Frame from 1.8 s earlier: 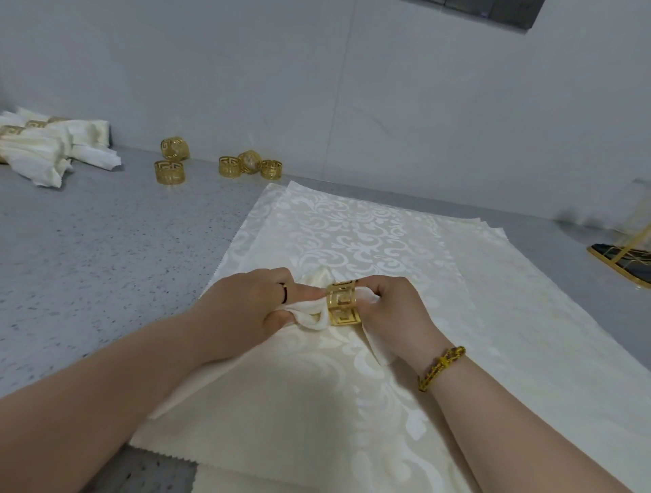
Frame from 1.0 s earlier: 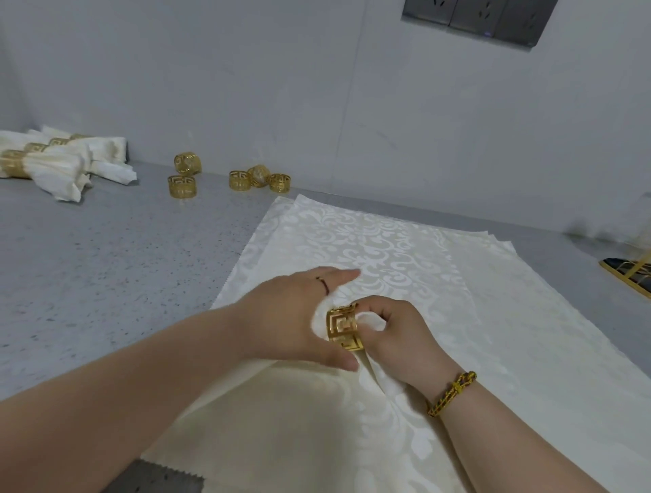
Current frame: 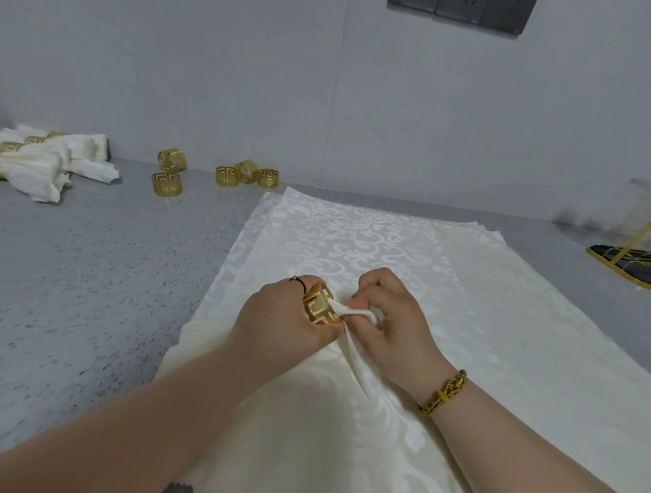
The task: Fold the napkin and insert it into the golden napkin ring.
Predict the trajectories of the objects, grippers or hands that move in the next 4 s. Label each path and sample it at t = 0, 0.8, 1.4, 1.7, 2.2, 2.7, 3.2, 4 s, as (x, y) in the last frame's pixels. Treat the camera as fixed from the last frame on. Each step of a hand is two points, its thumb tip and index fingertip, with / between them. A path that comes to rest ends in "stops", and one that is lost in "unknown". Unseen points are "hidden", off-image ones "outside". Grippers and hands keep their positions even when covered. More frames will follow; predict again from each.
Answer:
gold napkin ring: (320, 305) (313, 310) (299, 308) (298, 312) (308, 309) (305, 302) (304, 304) (298, 321)
cream damask napkin: (341, 314) (334, 317) (325, 312) (323, 314) (308, 314) (286, 315) (302, 311) (298, 327)
left hand: (345, 319)/(332, 296) (335, 319)/(319, 298) (327, 311)/(316, 284) (330, 330)/(329, 251) (267, 324)/(259, 332) (278, 345)/(264, 354) (241, 269)/(231, 258) (282, 297)/(277, 265)
right hand: (338, 313)/(342, 321) (331, 303)/(339, 309) (346, 298)/(362, 310) (323, 331)/(323, 254) (328, 323)/(327, 291) (290, 309)/(282, 273) (350, 322)/(373, 308) (338, 335)/(346, 315)

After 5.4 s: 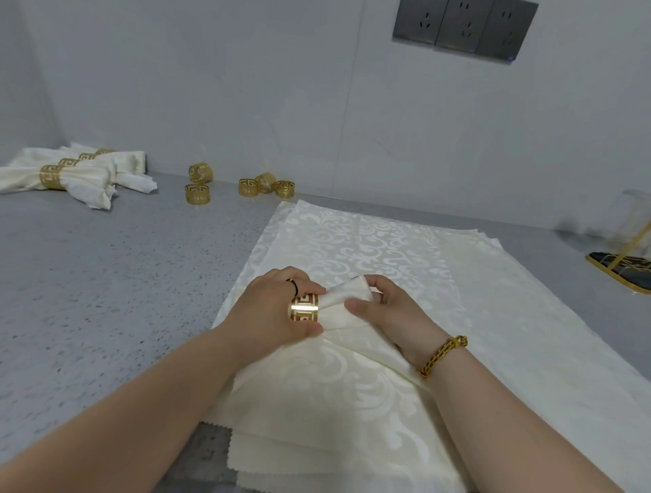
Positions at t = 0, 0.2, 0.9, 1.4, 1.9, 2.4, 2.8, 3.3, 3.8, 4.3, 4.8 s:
gold napkin ring: (304, 308) (309, 310) (286, 297) (266, 307) (254, 286) (180, 220) (94, 163) outside (29, 180) stops
cream damask napkin: (325, 315) (324, 314) (286, 305) (262, 313) (248, 296) (184, 227) (98, 168) outside (34, 184) (35, 183) (35, 189)
left hand: (327, 320)/(331, 281) (320, 298)/(305, 244) (254, 280)/(242, 265) (225, 315)/(223, 248) (208, 292)/(209, 259) (151, 227)/(151, 223) (66, 179)/(66, 173) outside outside outside outside
right hand: (340, 300)/(345, 285) (355, 298)/(352, 299) (325, 296)/(327, 288) (267, 311)/(266, 264) (253, 294)/(248, 272) (204, 197)/(219, 175) (133, 163)/(134, 161) (24, 169)/(42, 174) (64, 189)/(75, 185) (55, 182)/(85, 181) (68, 175)/(90, 174)

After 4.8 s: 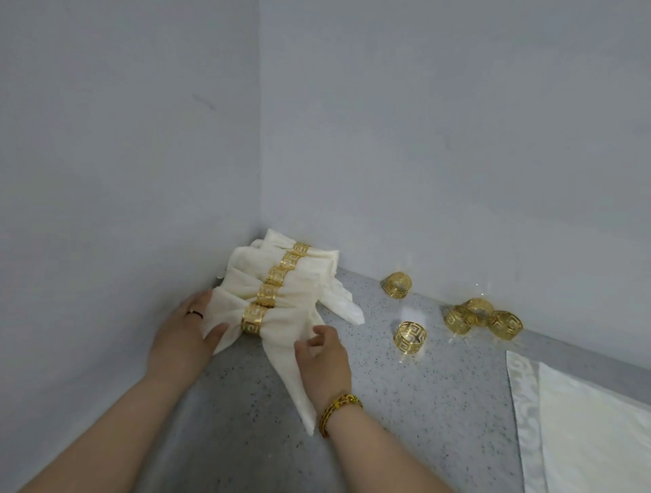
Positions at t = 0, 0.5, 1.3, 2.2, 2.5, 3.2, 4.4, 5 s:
cream damask napkin: (600, 442) (600, 442) (600, 442) outside hidden outside outside outside
left hand: (223, 320)/(207, 287) (415, 467)/(435, 475) outside outside unknown
right hand: (299, 333)/(311, 319) (454, 470)/(439, 438) outside outside unknown

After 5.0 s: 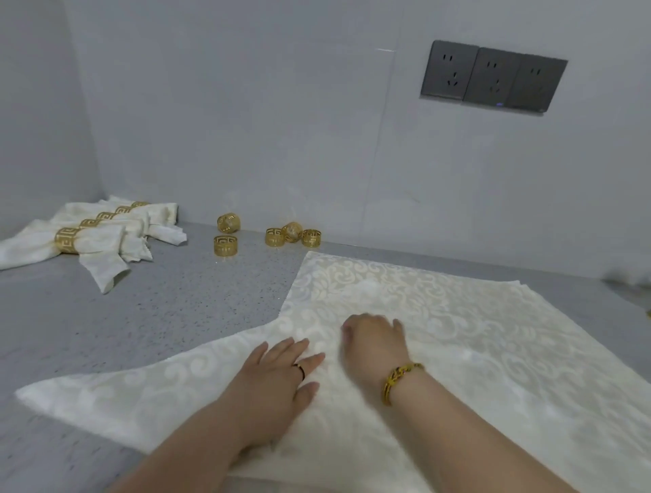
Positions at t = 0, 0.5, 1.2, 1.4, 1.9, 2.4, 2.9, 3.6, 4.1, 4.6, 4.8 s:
cream damask napkin: (351, 396) (394, 410) (373, 394) (369, 382) (366, 379) (364, 392) (366, 391) (369, 413) (368, 406) (368, 412) (366, 413)
left hand: (331, 391)/(330, 340) (254, 366)/(247, 333) (341, 338)/(338, 308) (338, 342)/(339, 313) (340, 342)/(342, 312) (357, 296)/(360, 294) (359, 303)/(356, 296) (357, 305)/(371, 308) (353, 319)/(357, 317) (350, 321)/(356, 322) (349, 326)/(360, 331)
right hand: (353, 330)/(346, 322) (434, 431)/(436, 382) (422, 332)/(419, 324) (383, 308)/(386, 295) (371, 294)/(381, 289) (382, 309)/(368, 307) (372, 309)/(371, 293) (385, 317)/(369, 318) (376, 326)/(375, 314) (387, 329)/(377, 325) (385, 343)/(376, 340)

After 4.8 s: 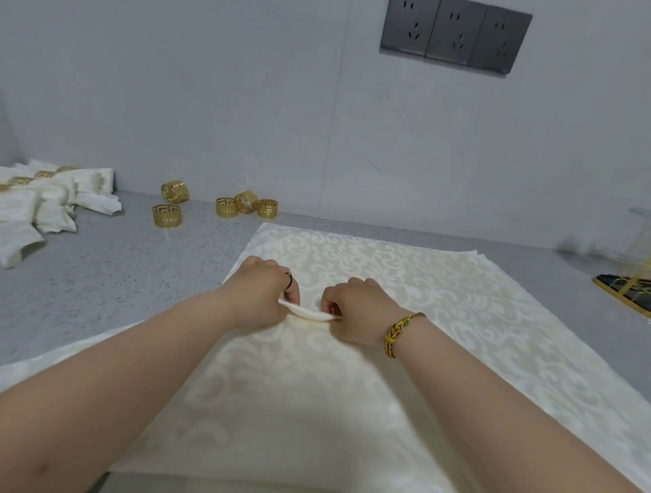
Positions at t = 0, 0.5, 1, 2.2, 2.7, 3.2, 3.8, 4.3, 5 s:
cream damask napkin: (310, 386) (309, 389) (305, 392) (300, 411) (303, 415) (301, 412) (300, 417) (298, 418) (295, 428)
left hand: (294, 298)/(306, 303) (297, 315)/(304, 294) (288, 319)/(301, 322) (266, 353)/(283, 354) (260, 364)/(267, 338) (256, 366)/(241, 350) (205, 377)/(219, 397) (230, 398)/(216, 400) (175, 440)/(197, 438)
right hand: (331, 315)/(320, 312) (321, 323)/(316, 303) (330, 331)/(316, 330) (339, 365)/(317, 355) (349, 384)/(345, 372) (349, 381)/(352, 371) (394, 390)/(377, 395) (370, 406)/(385, 410) (426, 438)/(402, 433)

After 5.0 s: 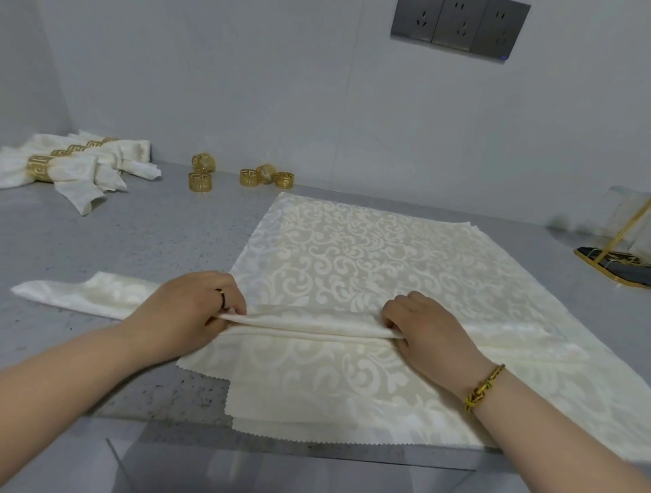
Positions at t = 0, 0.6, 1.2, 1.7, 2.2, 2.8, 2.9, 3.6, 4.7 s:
cream damask napkin: (313, 326) (309, 324) (308, 323) (342, 323) (359, 329) (363, 324) (382, 325) (411, 344) (380, 329)
left hand: (230, 325)/(246, 325) (277, 292)/(275, 285) (224, 314)/(210, 309) (310, 276)/(293, 277) (352, 269)/(349, 325) (318, 252)/(340, 283) (325, 277)/(340, 298) (408, 329)/(422, 313) (355, 317)/(354, 306)
right hand: (410, 344)/(392, 335) (348, 314)/(361, 284) (269, 308)/(259, 309) (262, 333)/(261, 310) (375, 337)/(356, 326) (343, 321)/(335, 316) (367, 319)/(365, 305) (420, 293)/(413, 299) (367, 287)/(369, 284)

